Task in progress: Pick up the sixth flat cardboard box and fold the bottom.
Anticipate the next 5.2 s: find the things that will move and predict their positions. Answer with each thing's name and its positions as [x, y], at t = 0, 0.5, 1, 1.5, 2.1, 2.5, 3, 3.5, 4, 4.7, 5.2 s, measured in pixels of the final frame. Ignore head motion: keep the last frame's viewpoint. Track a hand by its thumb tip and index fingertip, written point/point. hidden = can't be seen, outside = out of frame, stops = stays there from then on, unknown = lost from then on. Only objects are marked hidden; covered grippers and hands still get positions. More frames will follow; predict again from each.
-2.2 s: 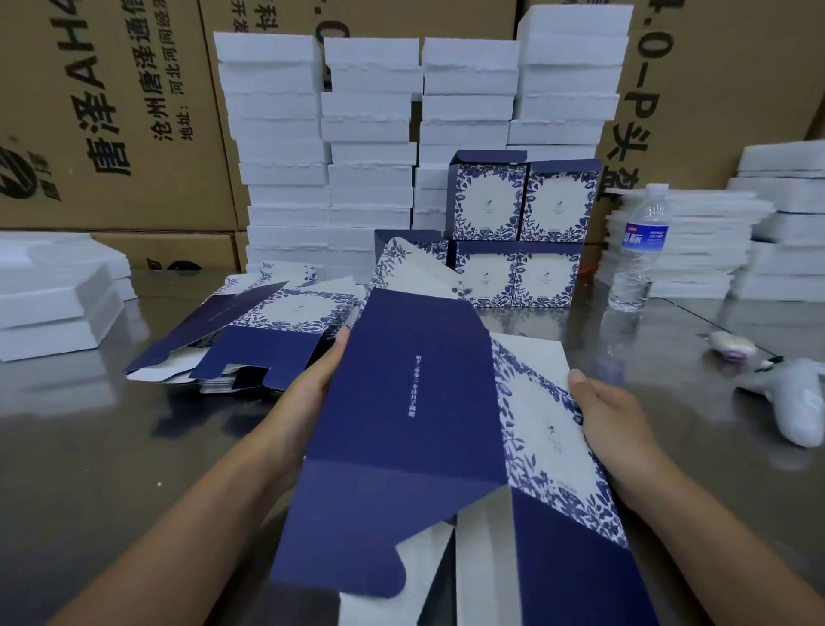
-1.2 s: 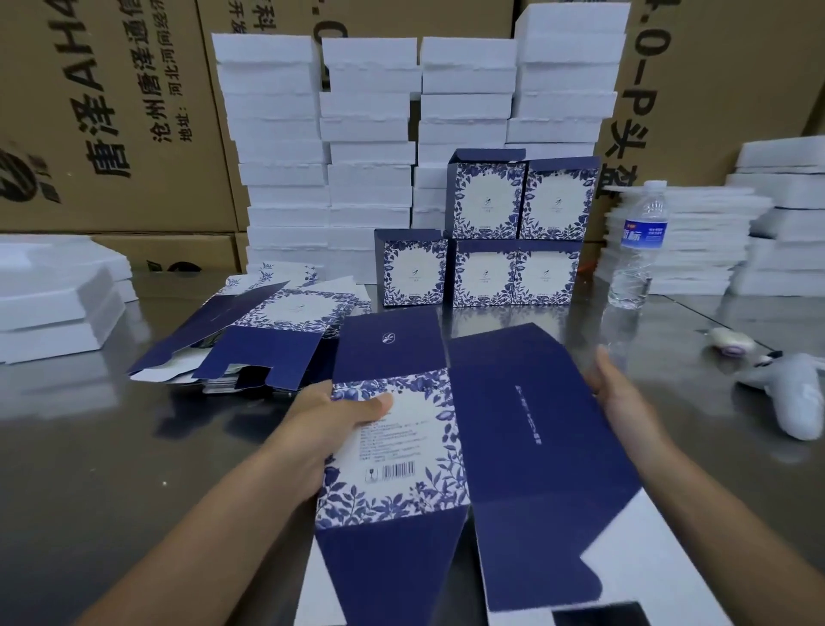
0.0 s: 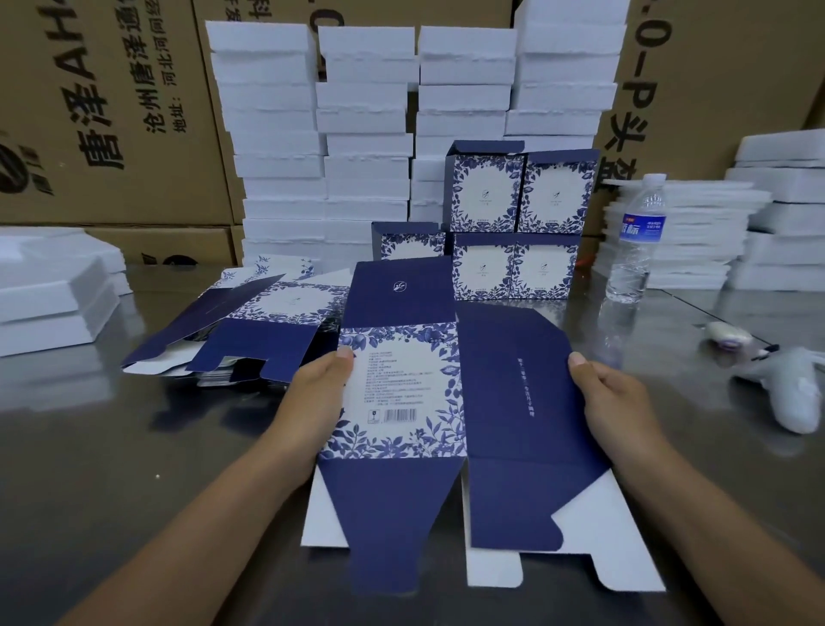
navy floral cardboard box: [460, 400] [460, 381] [442, 368] [444, 356] [449, 343] [441, 337] [432, 353] [466, 349] [451, 344] [437, 355] [443, 337]
left hand: [347, 344]/[376, 383] [347, 339]/[373, 372] [329, 340]/[346, 376] [333, 341]/[358, 362] [340, 340]/[366, 371] [336, 333]/[359, 358] [347, 343]/[362, 362] [416, 441]/[415, 351] [421, 400]/[404, 342] [382, 350]/[375, 327] [407, 375]/[408, 369]
right hand: [564, 353]/[563, 392] [564, 356]/[562, 401] [550, 361]/[549, 403] [552, 357]/[530, 390] [559, 354]/[541, 392] [550, 361]/[536, 398] [502, 397]/[531, 352] [512, 376]/[517, 342] [530, 369]/[516, 415] [475, 402]/[482, 386] [515, 365]/[517, 422]

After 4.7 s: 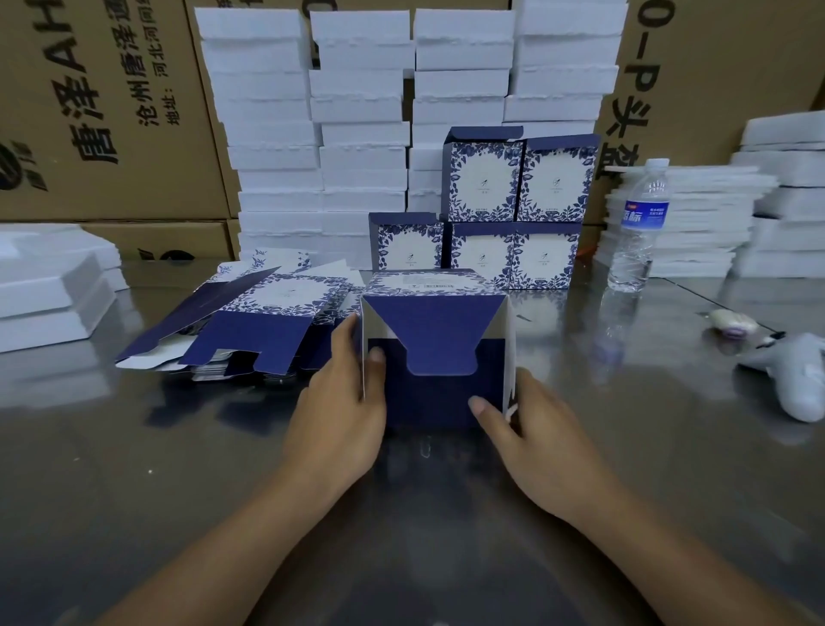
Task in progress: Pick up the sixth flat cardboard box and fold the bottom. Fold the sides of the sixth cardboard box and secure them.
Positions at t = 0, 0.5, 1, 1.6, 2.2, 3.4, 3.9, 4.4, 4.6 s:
navy floral cardboard box: [433, 346] [439, 328] [433, 291] [486, 282] [481, 295] [430, 316] [466, 327] [448, 347] [443, 351]
left hand: [377, 341]/[369, 318] [403, 366]/[404, 361] [408, 364]/[414, 392] [448, 367]/[422, 413] [453, 379]/[455, 423] [446, 384]/[436, 412] [405, 356]/[388, 378] [407, 379]/[397, 270] [442, 350]/[404, 279]
right hand: [472, 393]/[480, 377] [513, 355]/[515, 413] [509, 349]/[508, 413] [488, 358]/[520, 416] [467, 387]/[491, 446] [488, 359]/[494, 413] [519, 364]/[542, 297] [481, 387]/[517, 284] [486, 383]/[507, 297]

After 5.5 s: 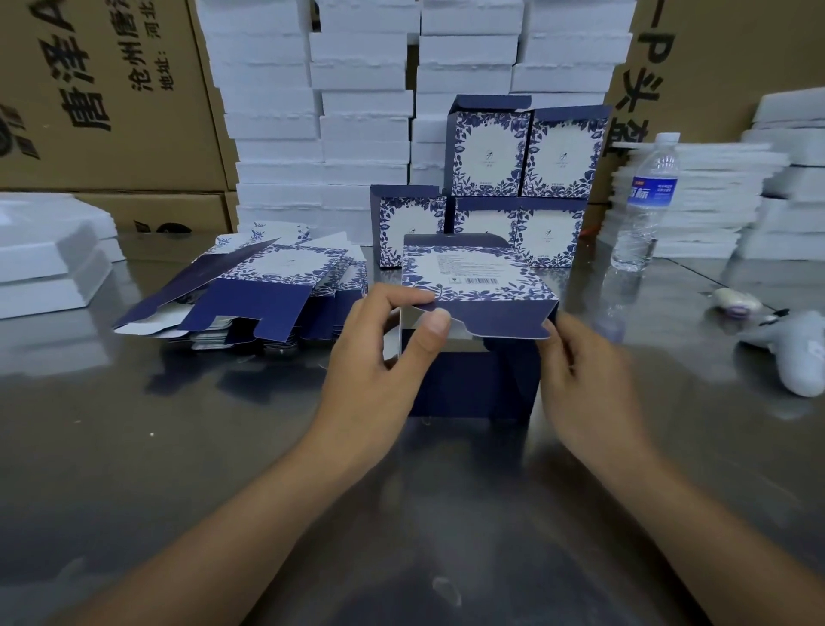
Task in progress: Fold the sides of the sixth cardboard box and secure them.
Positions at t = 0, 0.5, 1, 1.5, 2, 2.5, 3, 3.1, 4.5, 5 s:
navy floral cardboard box: [474, 325] [464, 324] [462, 324] [457, 324] [433, 319] [451, 328] [494, 336] [495, 336] [483, 338] [481, 338]
left hand: [441, 312]/[443, 300] [432, 304]/[431, 299] [434, 307]/[433, 301] [419, 302]/[423, 293] [357, 274]/[370, 302] [384, 283]/[405, 296] [437, 316]/[450, 264] [453, 337]/[439, 266] [428, 350]/[381, 390] [426, 378]/[392, 406]
right hand: [545, 316]/[530, 337] [510, 336]/[536, 379] [499, 349]/[530, 398] [493, 368]/[523, 407] [480, 385]/[519, 408] [485, 350]/[519, 284] [541, 291]/[531, 285] [557, 295]/[532, 283] [542, 296]/[511, 303] [538, 298]/[513, 304]

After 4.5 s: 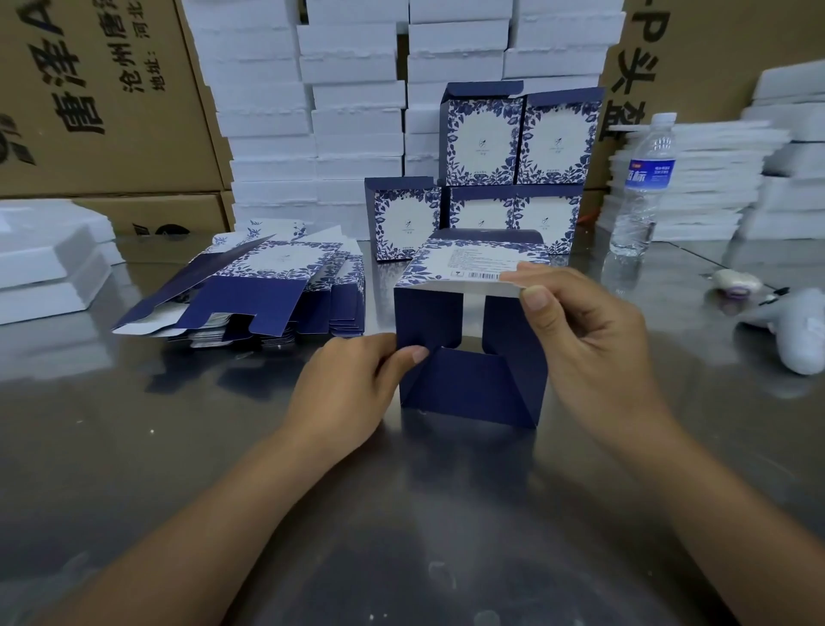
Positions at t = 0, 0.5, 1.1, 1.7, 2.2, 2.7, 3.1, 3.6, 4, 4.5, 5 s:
navy floral cardboard box: [474, 325] [473, 325] [479, 326] [494, 327] [463, 342] [463, 343] [462, 340] [466, 338] [462, 335] [459, 330] [463, 325]
left hand: [421, 340]/[375, 380] [421, 368]/[388, 397] [423, 388]/[392, 401] [454, 417]/[404, 414] [451, 317]/[448, 289] [459, 308]/[465, 299] [433, 303]/[446, 305] [422, 299]/[432, 304] [413, 296]/[429, 299] [407, 294]/[423, 286] [434, 342]/[398, 249]
right hand: [530, 280]/[501, 289] [526, 281]/[503, 290] [530, 279]/[513, 282] [490, 322]/[521, 271] [464, 327]/[478, 297] [472, 310]/[476, 301] [493, 302]/[489, 292] [505, 303]/[510, 290] [524, 291]/[525, 299] [541, 285]/[520, 279] [472, 355]/[516, 270]

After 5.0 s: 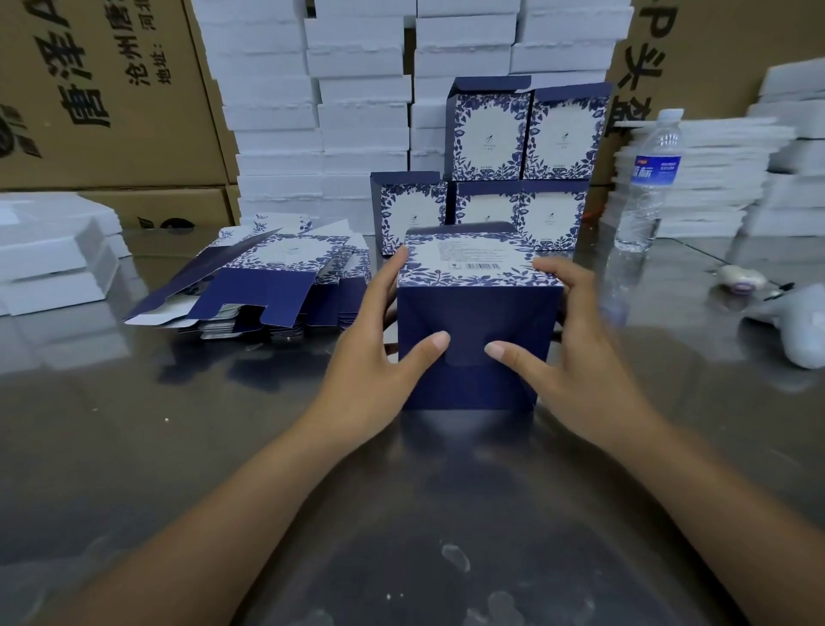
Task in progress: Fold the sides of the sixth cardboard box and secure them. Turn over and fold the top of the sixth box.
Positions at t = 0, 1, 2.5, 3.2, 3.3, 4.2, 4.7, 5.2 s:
navy floral cardboard box: [474, 316] [482, 313] [462, 300] [484, 300] [493, 314] [482, 322] [480, 318] [475, 323]
left hand: [446, 333]/[411, 241] [437, 314]/[413, 236] [351, 258]/[384, 247] [334, 269]/[342, 274] [349, 254]/[355, 251] [456, 295]/[458, 312] [432, 283]/[429, 307] [389, 271]/[395, 290]
right hand: [483, 346]/[528, 262] [492, 319]/[549, 262] [531, 296]/[537, 253] [532, 276]/[539, 270] [516, 288]/[528, 274] [489, 298]/[491, 314] [513, 285]/[520, 315] [533, 277]/[543, 319]

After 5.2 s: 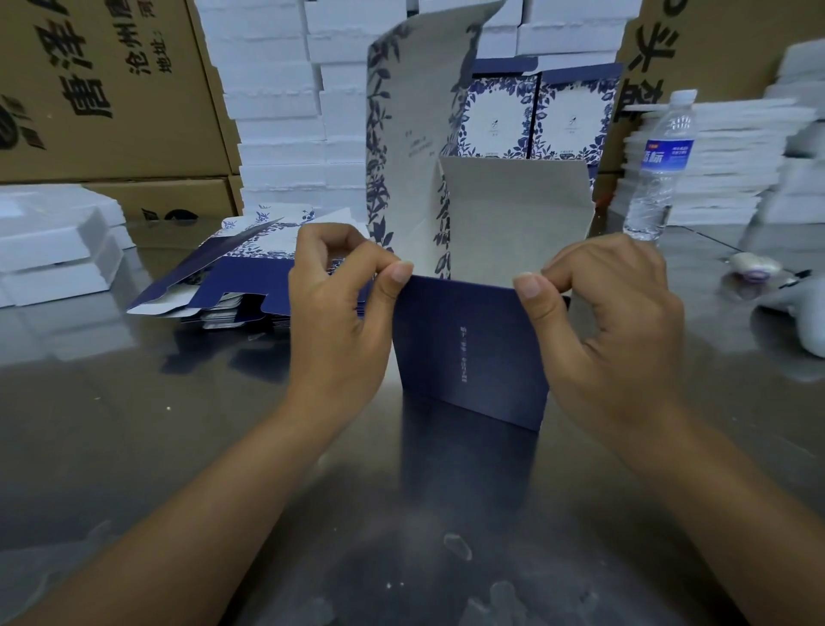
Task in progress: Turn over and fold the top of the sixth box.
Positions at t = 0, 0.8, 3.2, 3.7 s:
navy floral cardboard box: [477, 310] [461, 328] [523, 369] [540, 387]
left hand: [389, 256]/[396, 277] [362, 237]/[381, 246] [431, 235]/[447, 237] [420, 267]/[459, 256]
right hand: [538, 261]/[547, 306] [595, 235]/[580, 205] [563, 261]/[578, 298] [579, 260]/[578, 284]

